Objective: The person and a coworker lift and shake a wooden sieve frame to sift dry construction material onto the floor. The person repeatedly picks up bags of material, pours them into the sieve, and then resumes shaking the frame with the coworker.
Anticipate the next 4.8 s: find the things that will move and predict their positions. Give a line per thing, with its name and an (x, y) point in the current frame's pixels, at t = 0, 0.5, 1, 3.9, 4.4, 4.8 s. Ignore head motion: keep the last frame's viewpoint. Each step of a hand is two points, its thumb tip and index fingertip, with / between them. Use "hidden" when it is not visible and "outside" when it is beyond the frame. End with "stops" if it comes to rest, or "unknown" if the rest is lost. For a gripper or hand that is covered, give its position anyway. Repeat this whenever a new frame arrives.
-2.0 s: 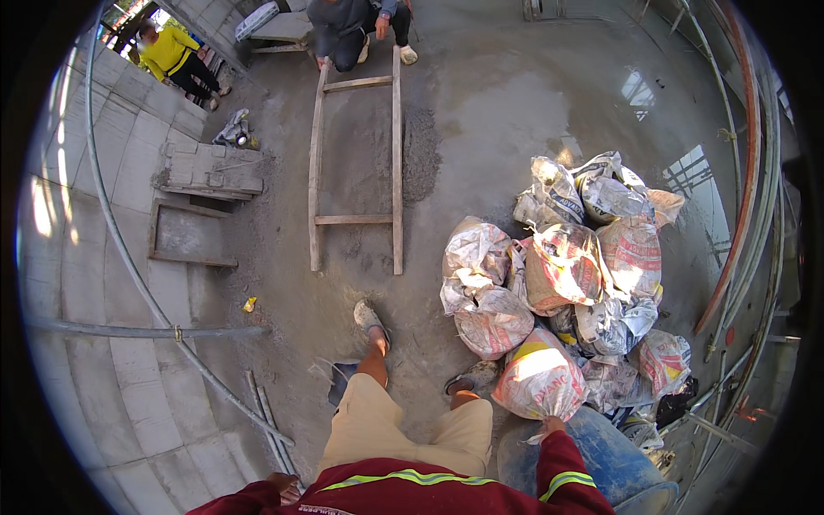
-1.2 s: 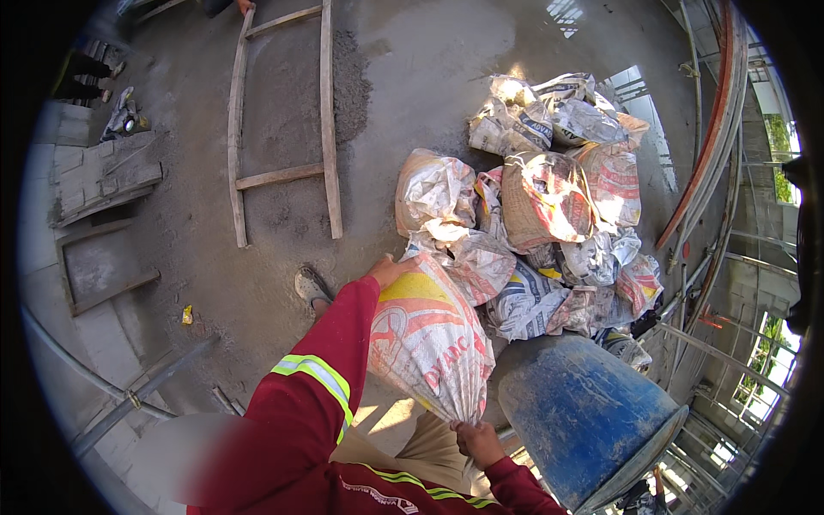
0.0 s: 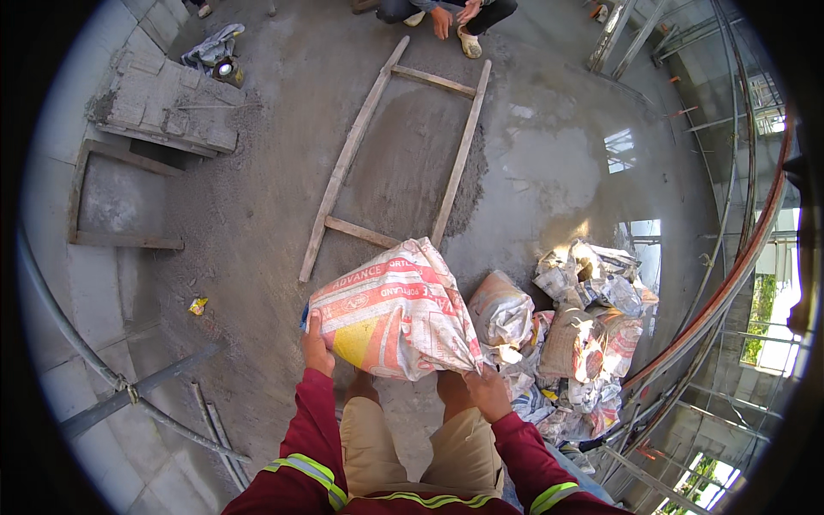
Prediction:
white cement sack with red and yellow print: (393, 313) (378, 271) (389, 260) (381, 257) (383, 263) (383, 265)
left hand: (315, 314)/(323, 310) (326, 295)/(330, 296) (327, 289)/(341, 291) (330, 288)/(324, 294) (336, 254)/(326, 279) (335, 261)/(329, 285)
right hand: (467, 375)/(465, 377) (432, 287)/(431, 287) (447, 257)/(449, 260) (409, 289)/(411, 296) (405, 281)/(406, 294) (411, 285)/(416, 293)

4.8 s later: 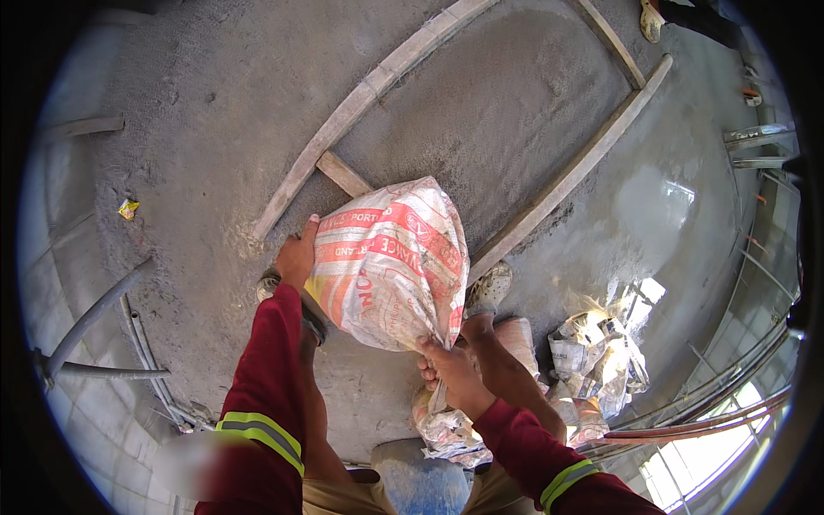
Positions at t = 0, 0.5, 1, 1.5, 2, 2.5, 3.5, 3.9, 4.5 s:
white cement sack with red and yellow print: (390, 268) (402, 262) (436, 299) (536, 342) (512, 281) (494, 292) (486, 280) (473, 291) (446, 314)
left hand: (316, 218)/(297, 241) (322, 226)/(314, 242) (344, 319)/(353, 315) outside/(406, 477) (424, 386)/(428, 357) (407, 407)/(421, 366) (390, 383)/(422, 332) (374, 398)/(401, 357) (358, 437)/(376, 394)
right hand: (421, 341)/(422, 351) (450, 314)/(442, 331) (480, 330)/(472, 343) (556, 271)/(525, 271) (517, 205)/(491, 199) (511, 193)/(485, 186) (490, 211)/(464, 205) (479, 231)/(453, 225) (474, 224)/(448, 218)

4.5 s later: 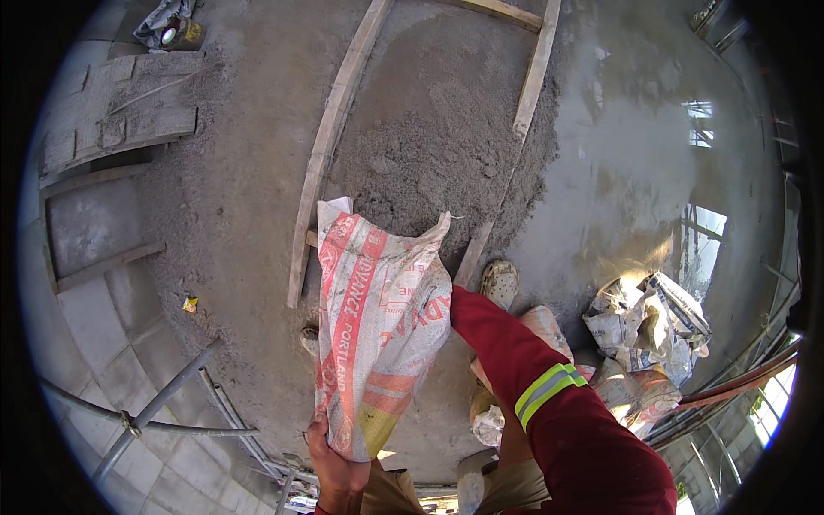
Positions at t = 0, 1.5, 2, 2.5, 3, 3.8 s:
white cement sack with red and yellow print: (377, 324) (370, 304) (358, 357) (513, 498) (538, 442) (546, 450)
left hand: (315, 417)/(337, 390) (329, 349)/(338, 345) (322, 375)/(327, 365) (447, 483)/(446, 472) (374, 449)/(364, 437) (273, 342)/(276, 343)
right hand: (433, 241)/(412, 244) (385, 368)/(385, 361) (401, 412)/(390, 414) outside (507, 475)/(501, 477) (491, 399)/(477, 391)

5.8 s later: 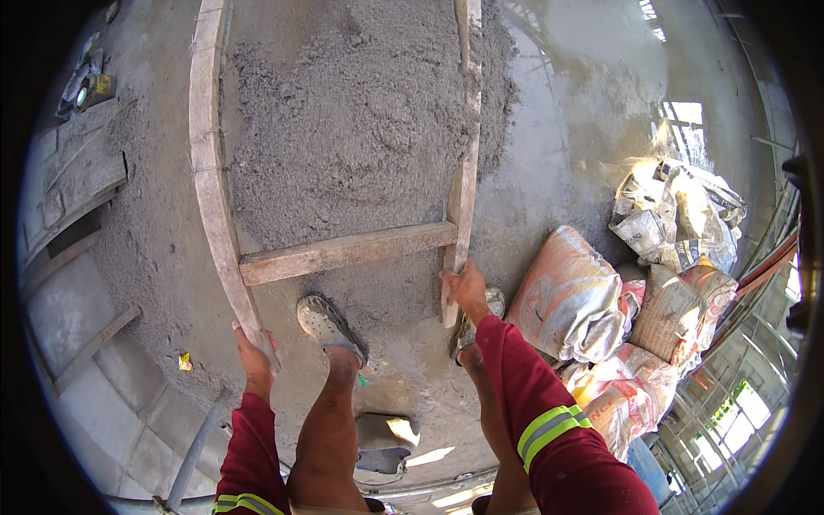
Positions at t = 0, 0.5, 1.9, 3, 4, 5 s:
wooden sieve frame: (345, 116) (346, 124) outside hidden hidden hidden
left hand: (234, 324)/(259, 326) (277, 333)/(269, 326) (160, 441)/(196, 442) unknown
right hand: (444, 272)/(460, 270) (446, 268)/(458, 263) (550, 408)/(506, 403) unknown

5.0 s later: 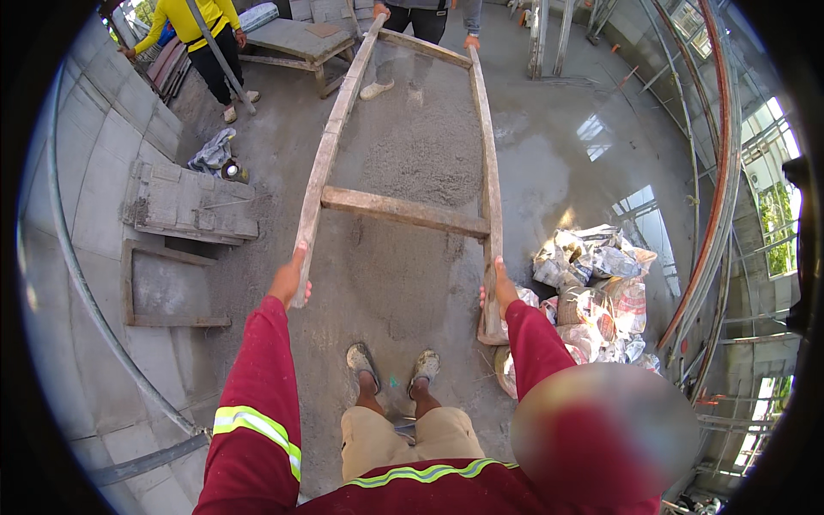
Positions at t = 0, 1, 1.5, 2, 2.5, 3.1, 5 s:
wooden sieve frame: (412, 126) (416, 151) (424, 103) (418, 153) (418, 175) (422, 146) (425, 117)
left hand: (303, 246)/(307, 272) (302, 302)/(311, 320) (305, 210)/(309, 240) (303, 298)/(311, 316) (303, 349)/(312, 359) (304, 283)/(312, 304) (300, 240)/(306, 264)
right hand: (500, 258)/(485, 276) (502, 306)/(485, 318) (511, 229)/(494, 249) (503, 304)/(484, 323) (502, 345)/(485, 355) (504, 287)/(490, 303) (508, 250)/(493, 267)

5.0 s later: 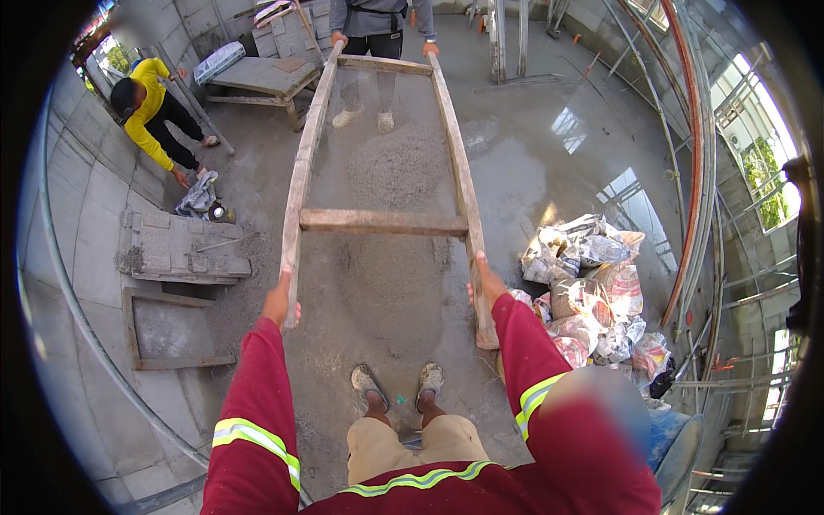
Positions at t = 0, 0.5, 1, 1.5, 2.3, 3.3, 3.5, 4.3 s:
wooden sieve frame: (384, 142) (387, 195) (386, 164) (382, 136) (378, 125) (380, 167) (386, 177) (380, 170)
left hand: (285, 273)/(294, 295) (299, 377)/(311, 388) (291, 314)/(299, 329) (282, 266)/(290, 288) (278, 241)/(287, 265) (285, 343)/(294, 351) (295, 383)/(305, 390) (298, 365)/(305, 373)
right hand: (481, 255)/(472, 274) (488, 350)/(477, 363) (486, 294)/(475, 308) (482, 247)/(473, 264) (491, 230)/(478, 254) (481, 313)/(469, 326) (488, 346)/(474, 359) (490, 330)/(477, 339)

